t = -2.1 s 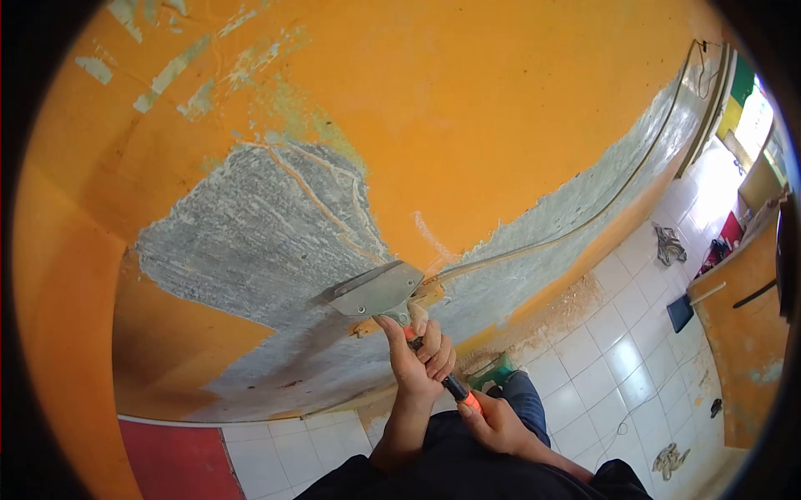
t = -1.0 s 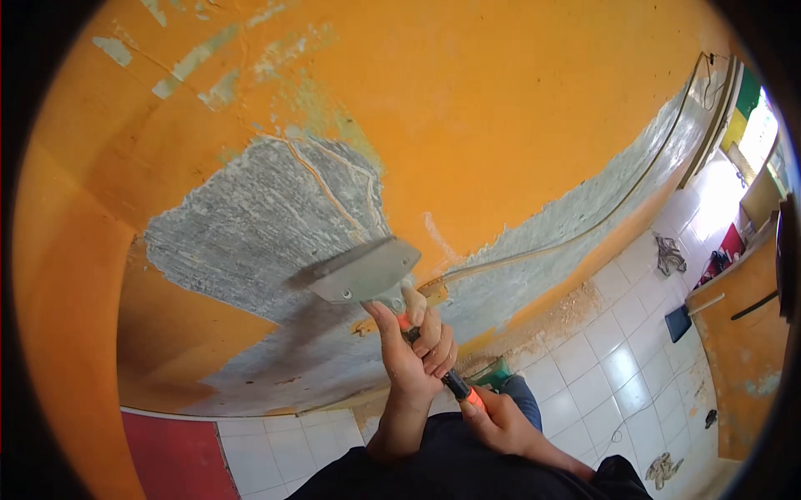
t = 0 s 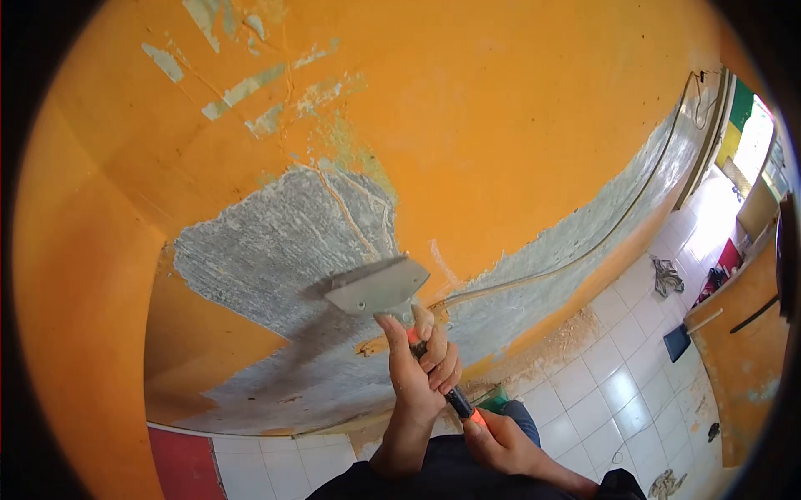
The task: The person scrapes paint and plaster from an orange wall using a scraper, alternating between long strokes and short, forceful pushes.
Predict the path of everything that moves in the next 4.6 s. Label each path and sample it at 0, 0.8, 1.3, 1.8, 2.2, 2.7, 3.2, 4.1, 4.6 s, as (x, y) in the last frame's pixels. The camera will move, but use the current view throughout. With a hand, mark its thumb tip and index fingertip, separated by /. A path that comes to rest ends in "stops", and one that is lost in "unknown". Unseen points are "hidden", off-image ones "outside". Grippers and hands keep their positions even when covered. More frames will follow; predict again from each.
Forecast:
wide metal scraper with black and orange handle: (394, 310) (395, 310) (392, 302) (392, 292) (392, 292) (391, 292) (388, 278) (395, 270) (389, 265)
right hand: (469, 429)/(467, 440) (468, 432)/(463, 445) (470, 431)/(460, 451) (477, 425)/(468, 444) (480, 430)/(470, 449) (477, 423)/(467, 439) (472, 421)/(469, 438) (518, 404)/(510, 419) (524, 401)/(520, 417)

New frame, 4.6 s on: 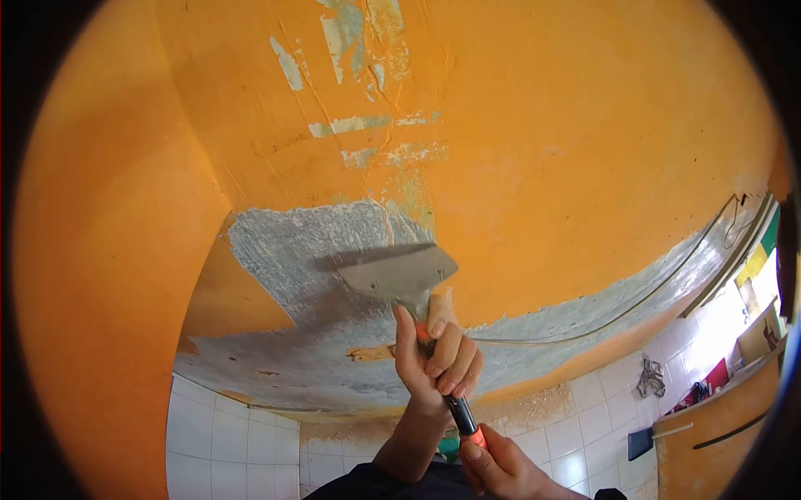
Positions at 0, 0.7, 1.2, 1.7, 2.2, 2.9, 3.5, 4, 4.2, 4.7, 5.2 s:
wide metal scraper with black and orange handle: (413, 300) (410, 297) (401, 289) (392, 287) (381, 286) (369, 267) (369, 275) (362, 268) (363, 277) (391, 279) (393, 268)
left hand: (393, 307)/(437, 332) (390, 302)/(435, 327) (378, 298)/(427, 321) (371, 295)/(418, 321) (359, 293)/(406, 321) (347, 284)/(397, 312) (345, 284)/(392, 314) (337, 276)/(385, 307) (338, 285)/(385, 318) (369, 288)/(416, 324) (369, 279)/(415, 318)
right hand: (479, 440)/(471, 453) (478, 440)/(471, 452) (476, 435)/(471, 443) (466, 439)/(462, 447) (467, 441)/(460, 452) (461, 439)/(454, 448) (458, 446)/(444, 460) (438, 438)/(426, 451) (435, 440)/(420, 456) (449, 441)/(433, 460) (449, 437)/(430, 455)

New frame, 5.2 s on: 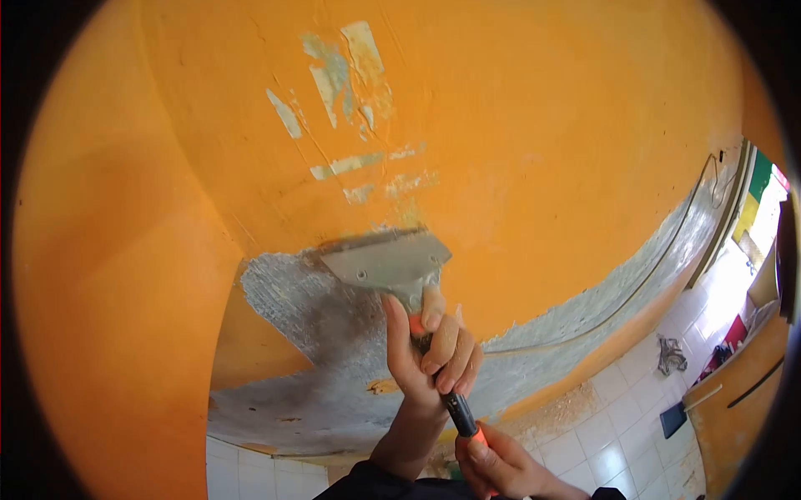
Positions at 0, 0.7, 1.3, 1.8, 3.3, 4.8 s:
left hand: (383, 305)/(434, 331) (392, 311)/(440, 332) (400, 308)/(449, 327) (394, 303)/(446, 323) (375, 308)/(428, 329) (381, 309)/(434, 327)
right hand: (484, 441)/(469, 464) (492, 435)/(477, 458) (499, 440)/(486, 462) (504, 435)/(490, 459) (500, 437)/(488, 462) (507, 433)/(496, 455)

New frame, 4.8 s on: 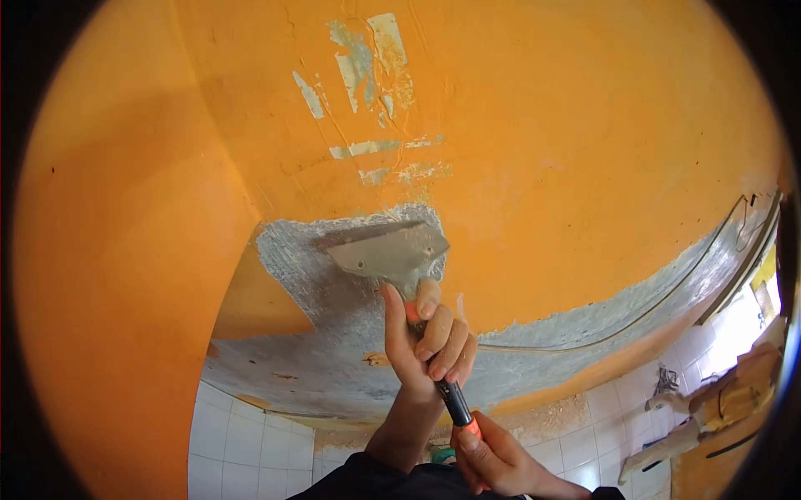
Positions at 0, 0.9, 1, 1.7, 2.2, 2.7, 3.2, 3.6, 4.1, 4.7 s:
wide metal scraper with black and orange handle: (402, 280) (379, 275) (381, 279) (385, 284) (425, 355) (421, 368) (421, 367) (421, 367) (421, 364) (422, 359)
left hand: (380, 287)/(424, 313) (360, 290)/(405, 314) (360, 290)/(404, 314) (363, 296)/(409, 319) (411, 359)/(441, 372) (407, 368)/(434, 382) (409, 367)/(433, 383) (408, 367)/(434, 384) (407, 363)/(434, 380) (408, 358)/(435, 376)
right hand: (475, 428)/(463, 447) (456, 434)/(446, 448) (458, 434)/(449, 447) (460, 434)/(448, 445) (445, 444)/(449, 426) (433, 445)/(441, 435) stops

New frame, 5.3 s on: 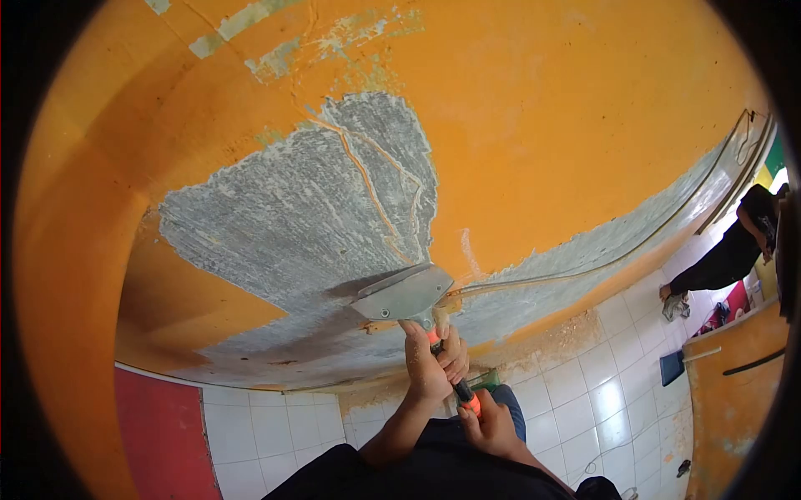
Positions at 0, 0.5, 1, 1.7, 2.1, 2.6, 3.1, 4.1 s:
wide metal scraper with black and orange handle: (419, 314) (417, 310) (415, 300) (420, 305) (417, 301) (420, 306) (422, 306) (419, 297)
left hand: (397, 323)/(444, 337) (391, 317)/(440, 336) (386, 310)/(441, 329) (396, 316)/(445, 336) (394, 314)/(444, 335) (397, 318)/(445, 338) (396, 316)/(445, 337) (394, 308)/(450, 326)
right hand: (460, 415)/(469, 408) (457, 420)/(465, 412) (456, 425)/(464, 415) (459, 435)/(465, 432) (458, 434)/(466, 430) (458, 433)/(466, 430) (457, 430)/(465, 425) (465, 434)/(473, 427)

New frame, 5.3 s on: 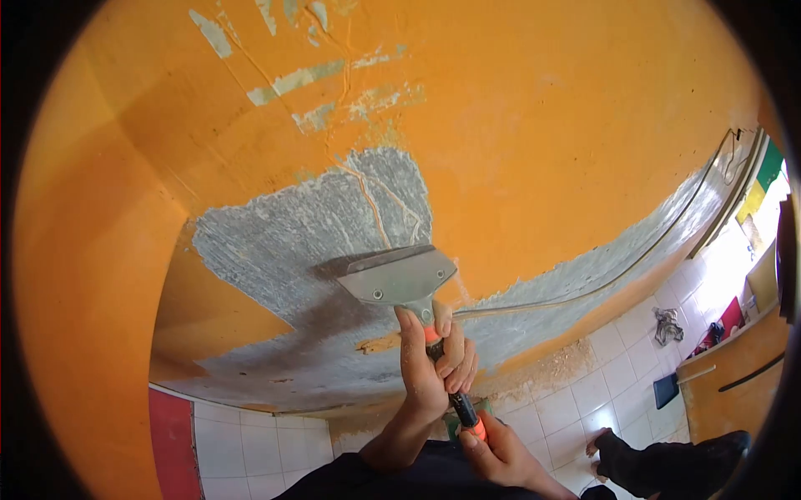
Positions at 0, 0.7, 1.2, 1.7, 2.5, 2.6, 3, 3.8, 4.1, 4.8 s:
wide metal scraper with black and orange handle: (417, 305) (417, 283) (411, 261) (392, 239) (377, 226) (381, 246) (387, 268) (366, 240) (371, 250) (350, 236)
left hand: (391, 313)/(447, 329) (387, 294)/(453, 309) (374, 278)/(454, 290) (370, 271)/(448, 284) (352, 264)/(431, 273) (348, 266)/(428, 279) (360, 281)/(430, 299) (338, 260)/(405, 283) (336, 265)/(403, 287) (321, 265)/(388, 282)

